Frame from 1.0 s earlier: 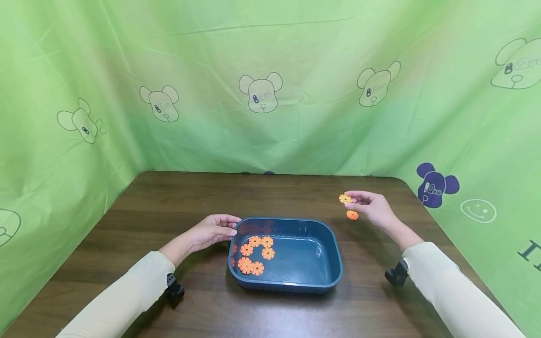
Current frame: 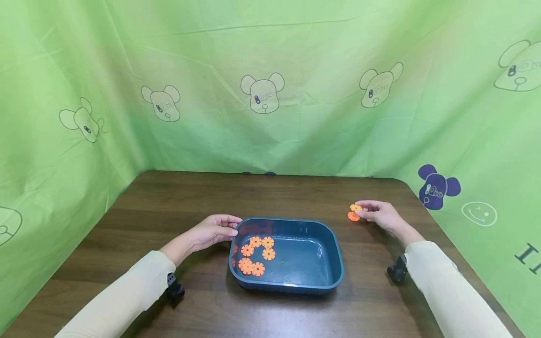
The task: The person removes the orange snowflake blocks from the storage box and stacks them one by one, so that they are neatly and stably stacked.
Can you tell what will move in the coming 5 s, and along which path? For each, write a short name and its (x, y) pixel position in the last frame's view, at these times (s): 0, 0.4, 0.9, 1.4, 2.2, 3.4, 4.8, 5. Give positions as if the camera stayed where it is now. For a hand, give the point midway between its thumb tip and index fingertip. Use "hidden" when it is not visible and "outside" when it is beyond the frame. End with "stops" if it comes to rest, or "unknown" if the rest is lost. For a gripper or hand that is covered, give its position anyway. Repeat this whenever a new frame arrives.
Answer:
right hand: (370, 209) (370, 211) (368, 213) (367, 215) (367, 215) (355, 207) (299, 227) (294, 232)

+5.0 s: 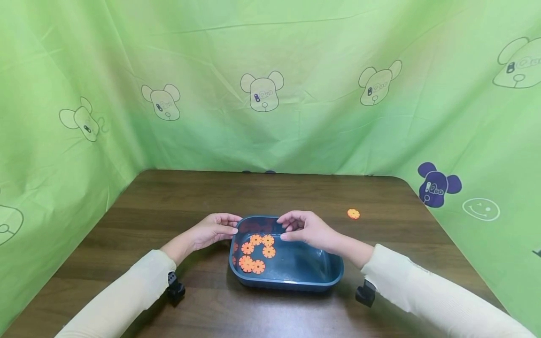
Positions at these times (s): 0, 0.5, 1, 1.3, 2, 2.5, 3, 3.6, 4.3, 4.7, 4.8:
orange snowflake block: (269, 252) (269, 252) (269, 252) (269, 252) (269, 252) (269, 254) (270, 255) (272, 247) (281, 233) (291, 221) (293, 219)
right hand: (294, 230) (285, 246) (284, 251) (282, 253) (281, 255) (281, 256) (282, 256) (283, 249) (293, 234) (303, 223) (306, 221)

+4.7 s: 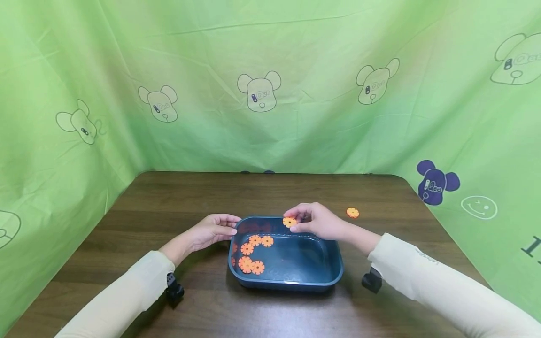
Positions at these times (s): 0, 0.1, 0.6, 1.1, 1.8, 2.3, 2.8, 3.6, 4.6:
orange snowflake block: (290, 222) (292, 219) (311, 204) (327, 199) (346, 201) (353, 206) (354, 209) stops
right hand: (302, 223) (305, 220) (323, 206) (339, 201) (358, 203) (365, 206) (367, 210) stops

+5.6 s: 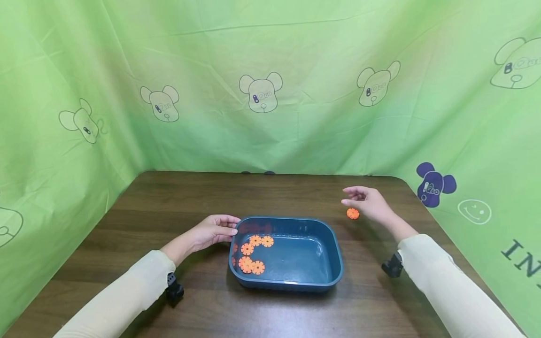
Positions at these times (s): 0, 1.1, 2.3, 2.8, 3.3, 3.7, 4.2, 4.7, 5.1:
right hand: (357, 197) (315, 210) (275, 256) (272, 265) (271, 269) (273, 270) (274, 265) stops

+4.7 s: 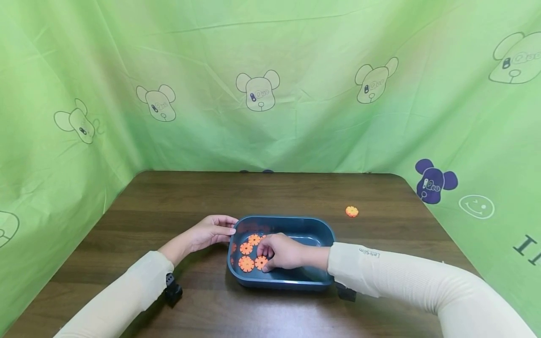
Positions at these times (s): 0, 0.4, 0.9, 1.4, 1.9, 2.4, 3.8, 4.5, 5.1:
orange snowflake block: (261, 263) (261, 261) (262, 257) (263, 250) (269, 239) (279, 229) (334, 195) (351, 198) (355, 204)
right hand: (274, 263) (275, 261) (275, 257) (275, 249) (281, 238) (293, 229) (348, 197) (366, 200) (370, 204)

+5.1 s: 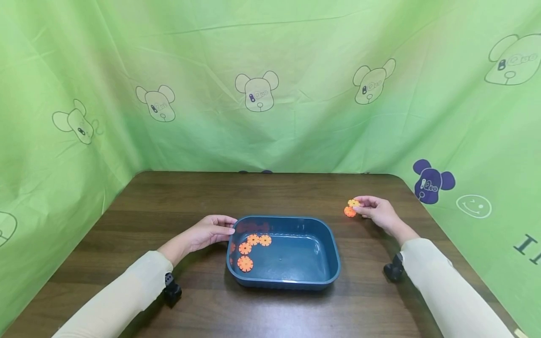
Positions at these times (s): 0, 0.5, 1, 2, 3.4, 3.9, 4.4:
right hand: (368, 204) (366, 208) (365, 210) (364, 211) (344, 199) (315, 206) (286, 222)

